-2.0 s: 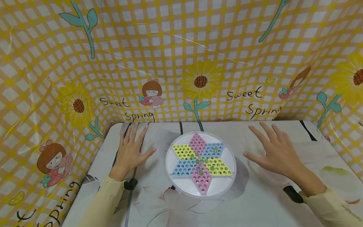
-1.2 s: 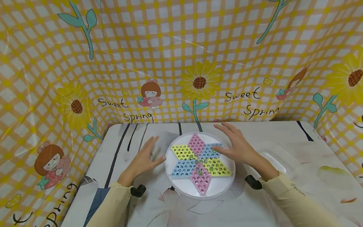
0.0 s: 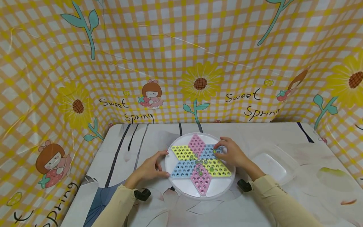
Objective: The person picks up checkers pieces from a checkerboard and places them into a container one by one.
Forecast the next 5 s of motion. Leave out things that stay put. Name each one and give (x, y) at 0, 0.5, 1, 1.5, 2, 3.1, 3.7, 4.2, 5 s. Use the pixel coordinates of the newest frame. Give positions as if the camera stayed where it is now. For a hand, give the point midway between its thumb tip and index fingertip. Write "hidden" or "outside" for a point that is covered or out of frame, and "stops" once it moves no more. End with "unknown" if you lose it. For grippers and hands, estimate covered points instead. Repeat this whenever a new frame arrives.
yellow-green glass marble: (214, 151) (214, 151) (215, 151) (215, 151) (216, 149) (213, 140) (224, 139) (243, 138) (269, 141)
right hand: (224, 152) (224, 152) (224, 152) (224, 152) (225, 150) (222, 141) (233, 140) (252, 140) (275, 143)

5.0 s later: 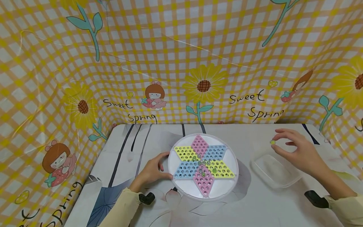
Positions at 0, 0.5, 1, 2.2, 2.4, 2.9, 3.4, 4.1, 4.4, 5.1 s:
yellow-green glass marble: (273, 143) (276, 148) (275, 154) (262, 158) stops
right hand: (279, 144) (283, 149) (283, 154) (282, 151) (281, 150) (277, 148) (264, 142) (244, 139) (236, 142) (226, 151)

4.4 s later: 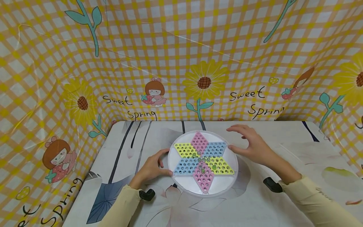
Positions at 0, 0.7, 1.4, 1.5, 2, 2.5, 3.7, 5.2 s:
green glass marble: (214, 167) (214, 167) (214, 167) (214, 167) (214, 167) (214, 167) (216, 158) (247, 149)
right hand: (236, 139) (225, 149) (223, 162) (223, 164) (224, 167) (223, 167) (226, 158) (255, 150)

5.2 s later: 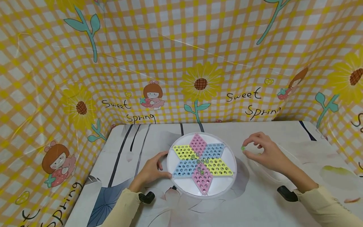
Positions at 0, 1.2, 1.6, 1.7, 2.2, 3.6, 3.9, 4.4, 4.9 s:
green glass marble: (243, 148) (271, 152) (271, 154) (271, 155) (262, 158) stops
right hand: (252, 150) (280, 154) (280, 157) (280, 158) (280, 158) (269, 143) (265, 142) (254, 142) (234, 146)

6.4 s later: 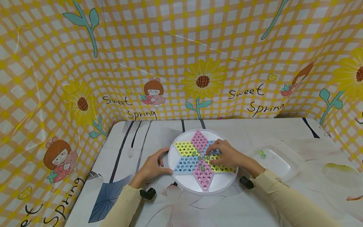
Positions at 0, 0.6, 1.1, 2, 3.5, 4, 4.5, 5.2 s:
clear glass marble: (208, 158) (208, 158) (208, 158) (209, 157) (209, 145) (213, 140) (223, 139) (252, 141)
right hand: (217, 158) (217, 158) (218, 158) (219, 157) (219, 147) (223, 142) (233, 141) (261, 143)

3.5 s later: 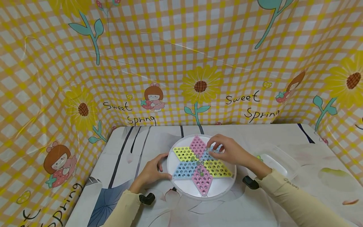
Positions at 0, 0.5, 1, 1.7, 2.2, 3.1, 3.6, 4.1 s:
clear glass marble: (208, 149) (212, 144) (221, 143) (250, 145) (265, 149) (276, 154) (274, 156) hidden
right hand: (218, 151) (221, 146) (231, 145) (258, 146) (272, 150) (283, 154) (282, 157) (281, 157)

